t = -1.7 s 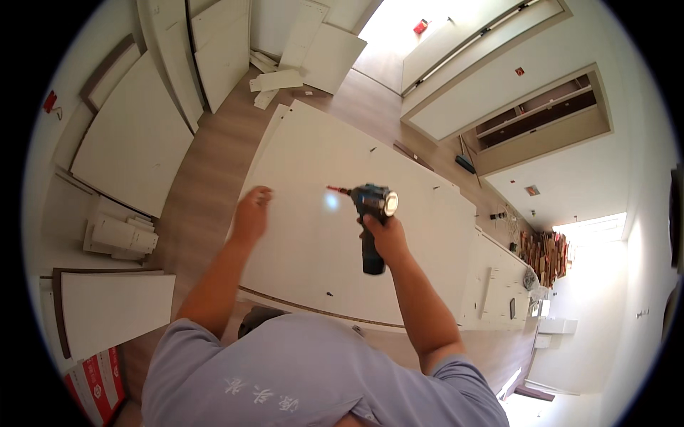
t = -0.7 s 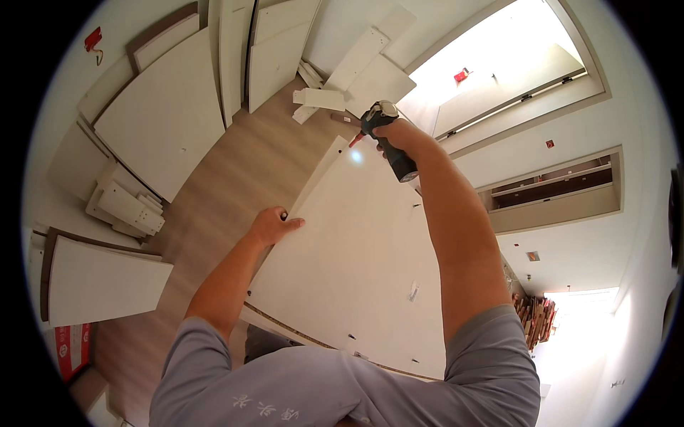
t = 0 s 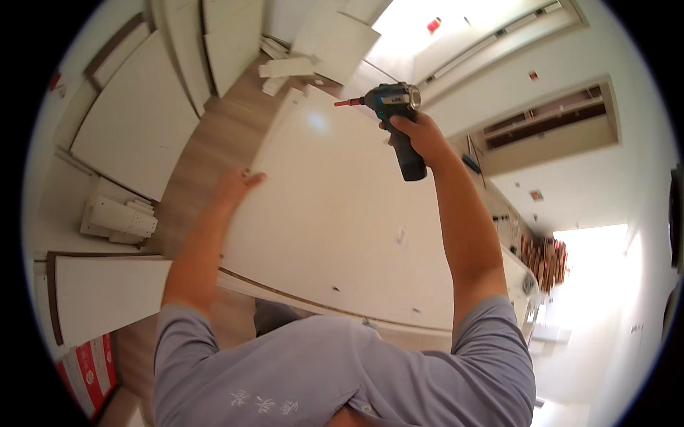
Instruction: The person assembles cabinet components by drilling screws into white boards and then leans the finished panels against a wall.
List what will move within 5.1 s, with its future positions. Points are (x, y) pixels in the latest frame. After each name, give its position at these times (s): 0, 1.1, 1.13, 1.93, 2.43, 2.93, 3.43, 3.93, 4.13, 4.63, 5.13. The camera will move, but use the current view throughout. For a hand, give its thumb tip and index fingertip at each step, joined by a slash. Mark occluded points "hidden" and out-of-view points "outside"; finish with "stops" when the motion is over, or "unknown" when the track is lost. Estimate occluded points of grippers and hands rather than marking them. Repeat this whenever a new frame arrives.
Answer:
blue and black cordless drill: (398, 110) (450, 294) (448, 292) (448, 297) (448, 297) (448, 297) (448, 297) (448, 297) (448, 297) hidden hidden
large white panel with groove and sticker: (347, 208) (347, 208) (347, 208) (347, 208) (347, 208) (338, 212) (336, 233) (327, 239) (328, 250) (341, 260) (321, 291)
handful of connector screws: hidden hidden hidden (457, 299) (470, 293) (468, 284) (468, 284) (468, 284) (468, 284) hidden hidden
left hand: (263, 177)/(244, 175) (389, 251)/(386, 234) (389, 254)/(386, 237) (458, 302)/(455, 292) (314, 309)/(305, 298) (258, 280)/(263, 282) (264, 305)/(264, 301) (241, 305)/(246, 296) (242, 319)/(248, 308) (243, 359)/(256, 337) (274, 377)/(281, 357)
right hand: (395, 121)/(389, 120) (451, 305)/(460, 295) (449, 303)/(457, 293) (466, 296)/(464, 295) (468, 300)/(463, 297) (432, 302)/(426, 300) (427, 328)/(423, 326) (440, 288)/(433, 294) (439, 304)/(430, 311) (480, 336)/(470, 336) (495, 399)/(508, 371)

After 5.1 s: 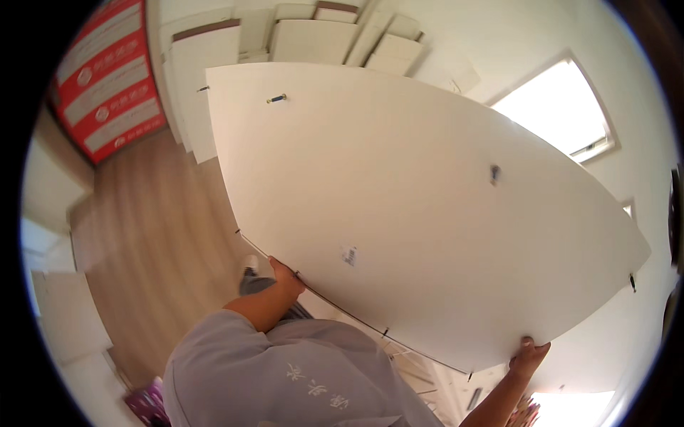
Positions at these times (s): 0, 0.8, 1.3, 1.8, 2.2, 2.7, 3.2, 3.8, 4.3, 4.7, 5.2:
large white panel with groove and sticker: (385, 213) (54, 228) hidden hidden hidden hidden hidden hidden hidden hidden hidden
left hand: (272, 256)/(295, 250) (199, 319)/(198, 312) outside outside outside outside outside outside outside outside (145, 312)/(147, 313)

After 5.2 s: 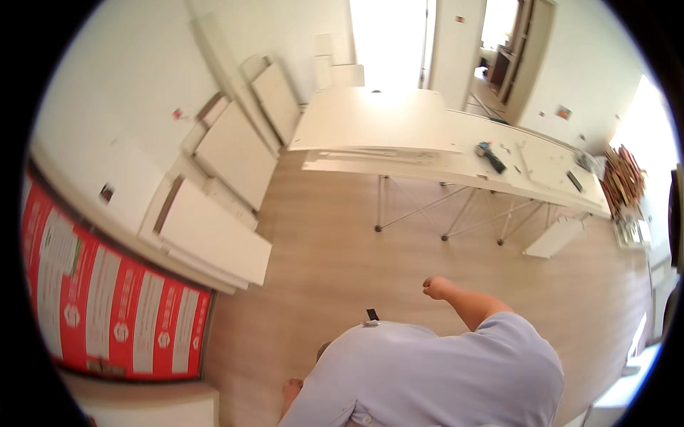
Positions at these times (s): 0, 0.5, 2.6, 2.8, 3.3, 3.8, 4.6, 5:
blue and black cordless drill: (488, 154) (488, 154) (488, 154) (488, 154) (468, 151) (466, 163) (419, 146) (418, 141)
handful of connector screws: hidden (501, 145) (489, 130) (470, 114) (422, 129) (409, 127) (384, 114) (375, 112)
left hand: (293, 378)/(295, 378) (312, 258)/(311, 261) (388, 165)/(375, 153) (406, 143)/(402, 147) (408, 141)/(414, 142) (399, 138)/(404, 139) (389, 134)/(390, 135) (382, 134)/(385, 135)
right hand: (423, 292)/(424, 288) (435, 300)/(437, 300) (486, 148)/(487, 150) (465, 140)/(463, 139) (463, 157)/(468, 151) (469, 177)/(474, 165) (414, 152)/(414, 148) (411, 142)/(410, 137)

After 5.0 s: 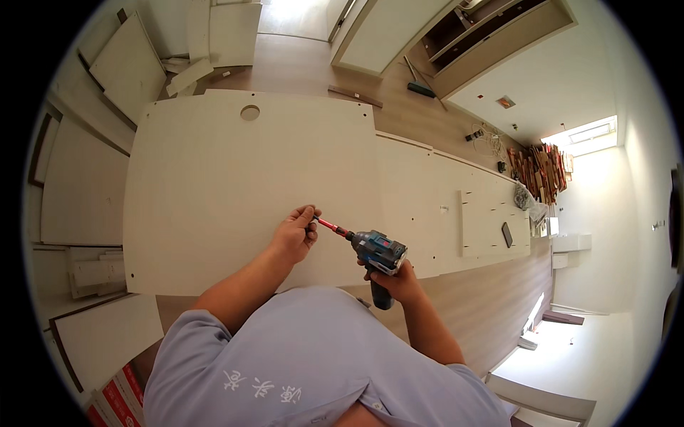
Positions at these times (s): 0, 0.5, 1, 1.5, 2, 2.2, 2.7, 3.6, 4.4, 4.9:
blue and black cordless drill: (378, 256) (384, 175) (395, 96) (386, 86) (386, 87) (390, 91) (342, 204) (293, 83) (268, 67) (329, 187)
handful of connector screws: (310, 227) hidden hidden hidden hidden (278, 231) (256, 205) hidden hidden (243, 223)
left hand: (308, 207)/(312, 208) (293, 236)/(298, 225) (294, 244)/(304, 233) (294, 246)/(304, 234) (293, 242)/(303, 233) (280, 229)/(289, 220) (253, 199)/(252, 189) (288, 244)/(294, 236) (291, 242)/(297, 236) (238, 211)/(236, 198)
right hand: (372, 273)/(368, 256) (379, 176)/(377, 178) (386, 95)/(390, 100) (378, 85)/(384, 92) (378, 86)/(382, 92) (383, 93)/(385, 95) (339, 216)/(331, 207) (283, 87)/(286, 90) (258, 74)/(268, 76) (327, 193)/(317, 188)

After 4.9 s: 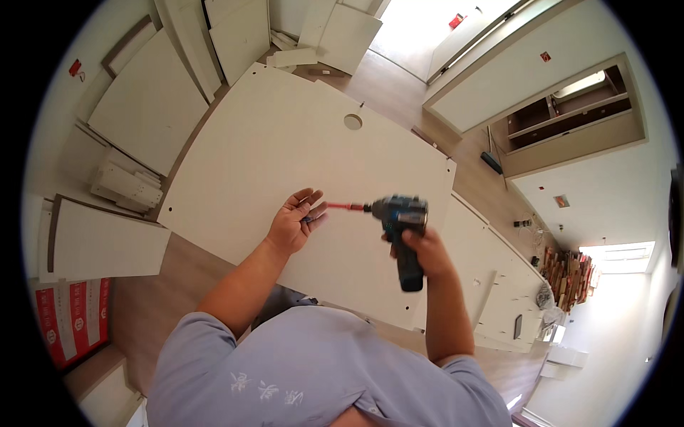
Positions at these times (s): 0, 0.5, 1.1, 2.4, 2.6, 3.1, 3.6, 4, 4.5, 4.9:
blue and black cordless drill: (402, 222) (407, 289) (286, 251) (274, 36) (273, 38) (314, 79) (474, 303) (445, 301) stops
white panel with round hole: (315, 187) (315, 187) (315, 187) (293, 185) (292, 185) (295, 183) (331, 201) (334, 199) (319, 192) (320, 194)
left hand: (308, 205)/(313, 192) (347, 239)/(356, 237) (177, 190)/(177, 187) (199, 207)/(191, 200) (200, 207)/(192, 200) (195, 201)/(188, 195) (210, 187)/(191, 171) (304, 220)/(295, 191) (237, 214)/(227, 187) (186, 167)/(178, 172)
right hand: (405, 227)/(395, 219) (403, 292)/(393, 283) (290, 260)/(291, 254) (277, 43)/(285, 47) (276, 45)/(285, 49) (318, 97)/(322, 93) (457, 310)/(467, 299) (437, 310)/(452, 301) (429, 288)/(439, 282) (414, 265)/(419, 267)

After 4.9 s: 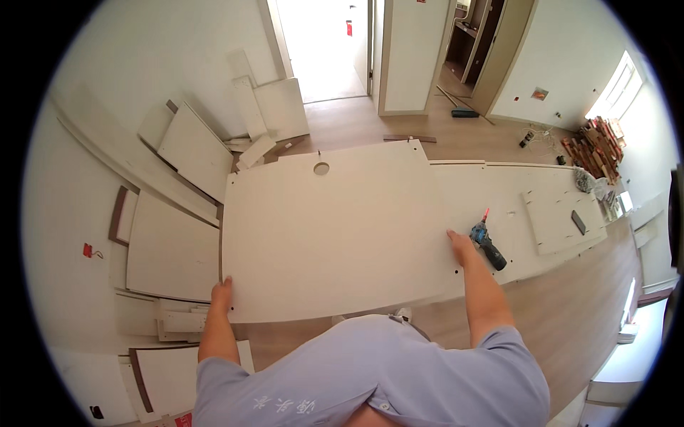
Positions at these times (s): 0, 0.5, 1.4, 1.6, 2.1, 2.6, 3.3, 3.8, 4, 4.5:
white panel with round hole: (337, 235) (343, 249) (417, 415) (410, 424) outside outside outside outside outside outside
left hand: (228, 277)/(224, 285) (223, 294)/(230, 303) outside/(276, 426) outside outside outside outside outside outside outside
right hand: (442, 237)/(451, 236) (476, 257)/(474, 270) (552, 340)/(535, 351) (553, 344)/(535, 356) (493, 403)/(467, 416) outside outside unknown

